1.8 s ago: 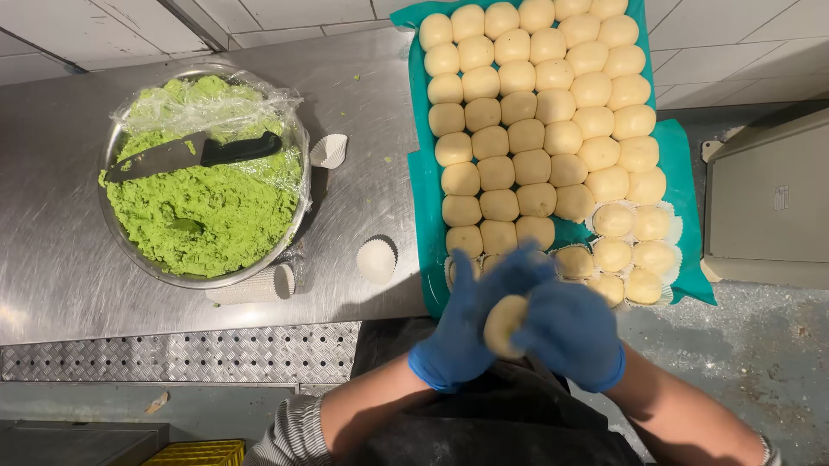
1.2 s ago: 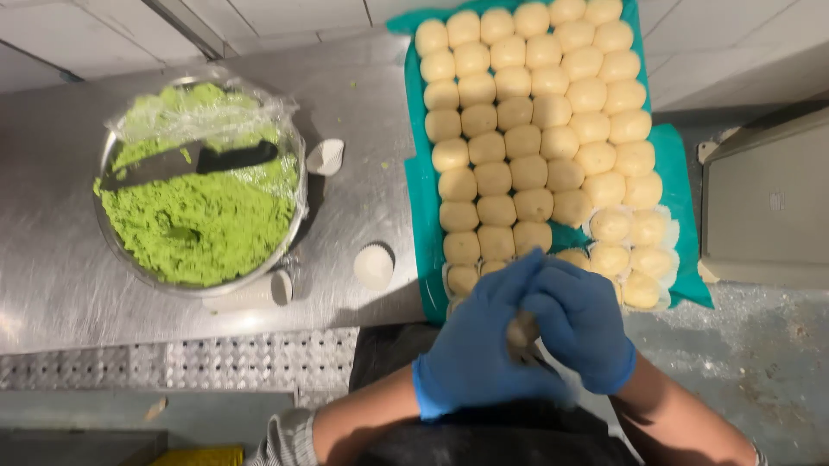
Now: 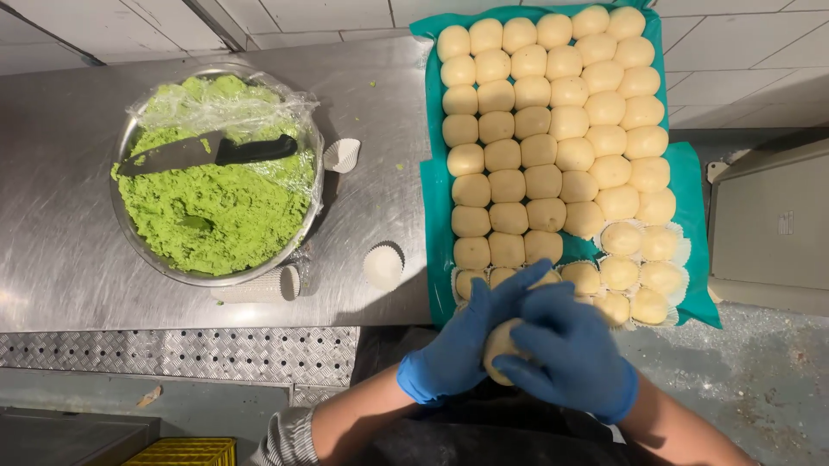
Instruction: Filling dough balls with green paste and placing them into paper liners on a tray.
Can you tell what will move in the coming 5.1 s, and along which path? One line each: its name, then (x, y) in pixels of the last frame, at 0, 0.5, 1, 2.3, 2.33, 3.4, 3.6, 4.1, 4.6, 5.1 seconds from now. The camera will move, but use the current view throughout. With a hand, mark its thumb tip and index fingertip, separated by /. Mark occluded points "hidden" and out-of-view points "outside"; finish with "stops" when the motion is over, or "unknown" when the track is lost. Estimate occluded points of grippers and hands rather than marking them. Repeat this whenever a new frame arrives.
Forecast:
round filled dough ball: (505, 349) (527, 346) (482, 300) (503, 336) (499, 334) hidden hidden hidden hidden (516, 265)
short stack of white paper liners: (382, 265) (382, 265) (382, 265) (382, 265) (382, 265) (430, 272) (437, 278) (457, 284) (445, 279) (415, 277)
single white paper liner: hidden hidden hidden hidden hidden hidden hidden hidden (461, 289) (491, 244)
left hand: (480, 279)/(548, 266) (560, 388)/(569, 295) (494, 284)/(491, 270) (386, 286)/(505, 241) (388, 286)/(508, 240) (421, 269)/(415, 256) (422, 286)/(441, 248) (437, 286)/(458, 252) (440, 271)/(449, 259) (423, 280)/(415, 254)
right hand: (501, 362)/(516, 323) (544, 360)/(538, 326) (546, 349)/(564, 300) (471, 360)/(479, 312) (463, 365)/(472, 319) (451, 285)/(444, 255) (469, 272)/(455, 248) (496, 292)/(480, 271) (476, 280)/(484, 269) (507, 243)/(514, 236)

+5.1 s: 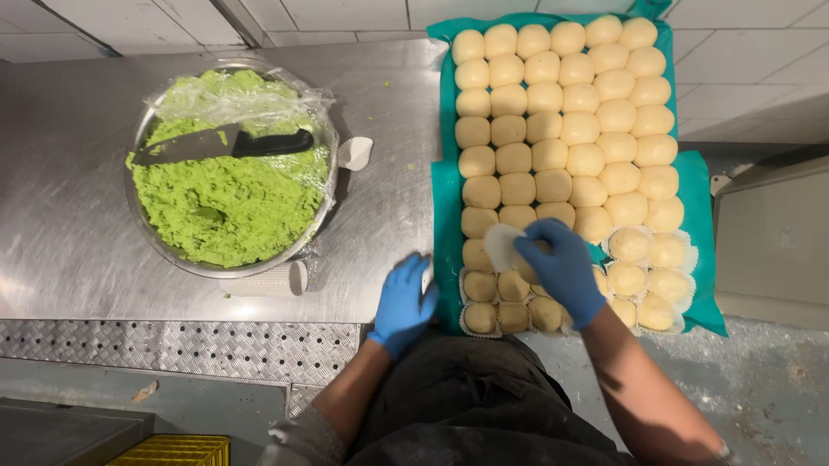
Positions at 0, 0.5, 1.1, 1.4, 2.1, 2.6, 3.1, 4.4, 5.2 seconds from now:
round filled dough ball: (527, 268) (573, 287) (558, 294) (559, 275) (580, 279) (604, 249) (616, 242) (605, 249) (605, 249)
short stack of white paper liners: (426, 277) (402, 262) (377, 246) stops
single white paper liner: (503, 246) (540, 270) (532, 268) (543, 273) (585, 282) (603, 249) (617, 245) (606, 250) (606, 250)
left hand: (432, 281)/(426, 255) (422, 242)/(394, 208) (509, 272)/(523, 245) (504, 256)/(533, 266) (541, 286)/(538, 257) (515, 282)/(525, 275) (506, 283)/(517, 276) (497, 281)/(509, 274) (498, 275)/(509, 267)
right hand: (519, 246)/(526, 239) (557, 270)/(564, 261) (569, 290)/(531, 268) (546, 285)/(553, 252) (576, 289)/(580, 258) (602, 252)/(606, 238) (600, 253)/(614, 230) (541, 251)/(563, 236) (534, 270)/(552, 251)

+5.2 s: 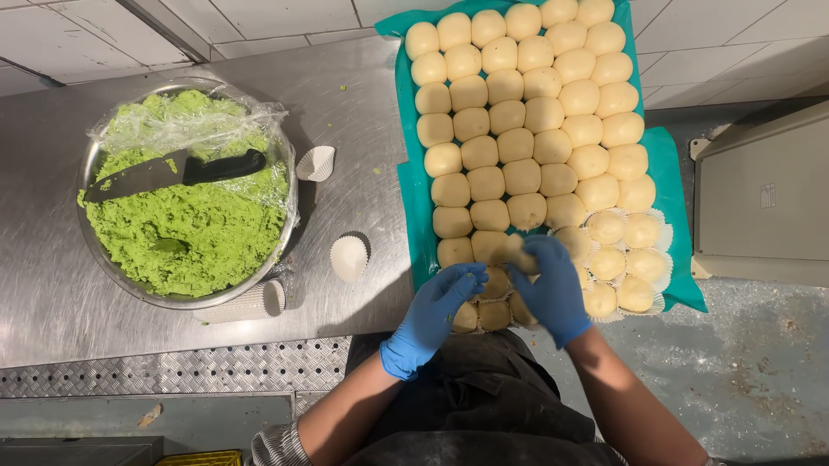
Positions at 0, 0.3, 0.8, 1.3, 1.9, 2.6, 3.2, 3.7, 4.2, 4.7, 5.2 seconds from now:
pale dough ball: (519, 254) (480, 278) (491, 304) (517, 302) (516, 316) (513, 322) (501, 319) (498, 315) (501, 319) (482, 331) (327, 355)
left hand: (470, 280)/(483, 268) (470, 273)/(478, 242) (480, 290)/(492, 255) (494, 305)/(488, 281) (486, 308)/(489, 293) (495, 319)/(485, 302) (491, 317)/(482, 294) (486, 318)/(479, 298) (490, 319)/(484, 310) (476, 329)/(463, 305) (342, 340)/(382, 307)
right hand: (511, 267)/(526, 246) (490, 312)/(501, 286) (510, 298)/(513, 269) (516, 300)/(517, 274) (512, 311)/(511, 278) (512, 320)/(514, 288) (512, 321)/(510, 304) (518, 308)/(516, 294) (504, 339)/(505, 295) (509, 321)/(507, 304) (401, 308)/(390, 284)

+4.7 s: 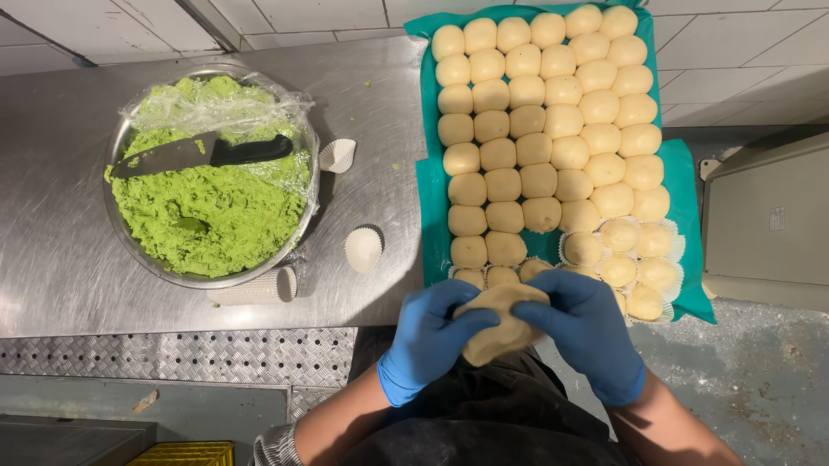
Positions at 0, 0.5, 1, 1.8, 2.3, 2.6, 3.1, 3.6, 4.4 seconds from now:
pale dough ball: (501, 322) (387, 327) (195, 337) (153, 313) (148, 306) (146, 275) (131, 277) (154, 281) (137, 292)
lump of green paste: hidden hidden hidden hidden (206, 213) (136, 265) (149, 271) (144, 281) (140, 292)
left hand: (491, 324)/(478, 300) (363, 324)/(401, 296) (147, 344)/(193, 315) (111, 310)/(160, 289) (108, 302)/(152, 279) (105, 269)/(154, 248) (108, 273)/(147, 250) (129, 274)/(168, 258) (89, 296)/(136, 268)
right hand: (523, 318)/(522, 302) (421, 297)/(411, 274) (192, 254)/(189, 227) (201, 245)/(200, 220) (192, 233)/(208, 212) (132, 271)/(137, 242) (157, 283)/(169, 256) (151, 283)/(132, 272) (183, 223)/(178, 212)

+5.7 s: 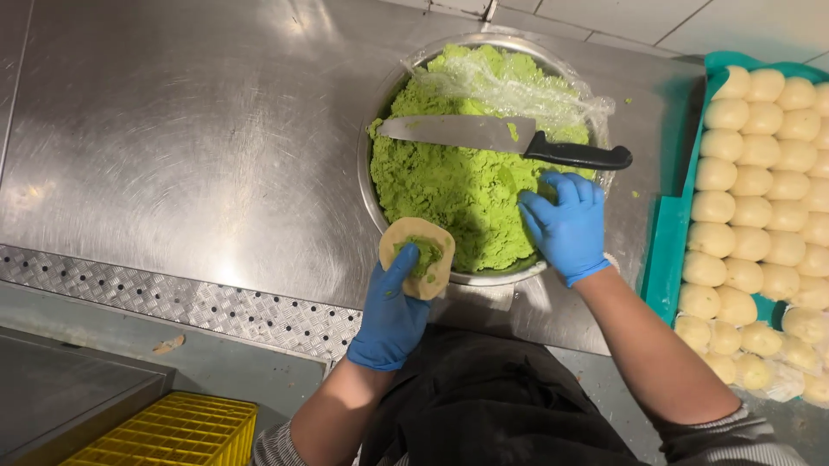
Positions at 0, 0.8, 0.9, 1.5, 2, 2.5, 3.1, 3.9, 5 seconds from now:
pale dough ball: (416, 258) (423, 266) (436, 270) (440, 279) (472, 280) (494, 292) (550, 318) (753, 376) outside
lump of green paste: (418, 256) (425, 263) (436, 267) (443, 275) (473, 276) (498, 290) (552, 317) (754, 370) outside
left hand: (408, 253)/(415, 233) (410, 258)/(419, 238) (427, 265)/(434, 242) (430, 275)/(438, 250) (468, 281)/(478, 253) (490, 291)/(506, 266) (565, 331)/(581, 299) (791, 389)/(783, 368) outside
right hand: (524, 209)/(522, 199) (584, 235)/(591, 221) (587, 233)/(601, 234) (585, 229)/(612, 203) (564, 226)/(574, 227) (543, 312)/(531, 289) (595, 324)/(589, 317) (805, 407)/(819, 393) outside

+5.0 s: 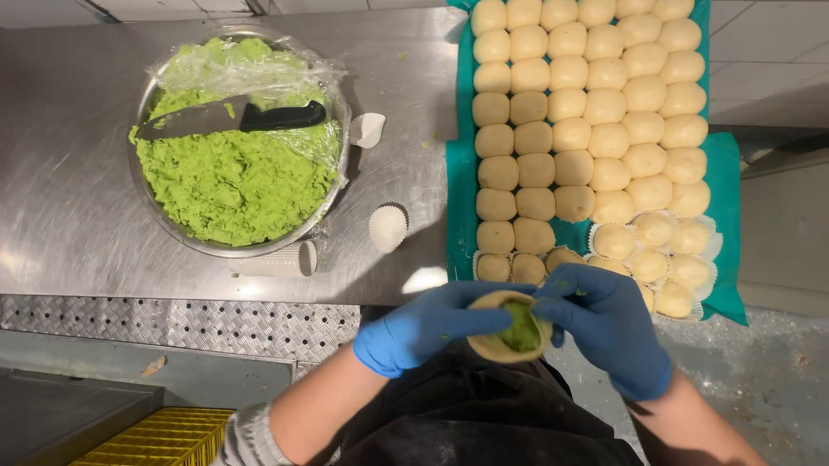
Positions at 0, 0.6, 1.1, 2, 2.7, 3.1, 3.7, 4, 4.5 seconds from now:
pale dough ball: (509, 326) (507, 339) (515, 319) (523, 321) (528, 312) (537, 334) (541, 340) (549, 362) (544, 359)
lump of green paste: (518, 326) (506, 349) (513, 325) (521, 329) (532, 322) (540, 331) (532, 344) hidden hidden
left hand: (505, 318)/(531, 293) (521, 339)/(548, 306) (524, 321)/(548, 289) (526, 329)/(554, 282) (530, 310)/(556, 281) (538, 326)/(568, 302) (529, 317)/(571, 259) (525, 259)/(587, 284) (510, 252)/(607, 270)
right hand: (538, 312)/(540, 311) (536, 344)/(536, 321) (548, 316)/(557, 308) (546, 327)/(564, 321) (555, 321)/(555, 301) (552, 346)/(551, 314) (540, 362)/(561, 339) (544, 386)/(557, 358) (546, 384)/(553, 374)

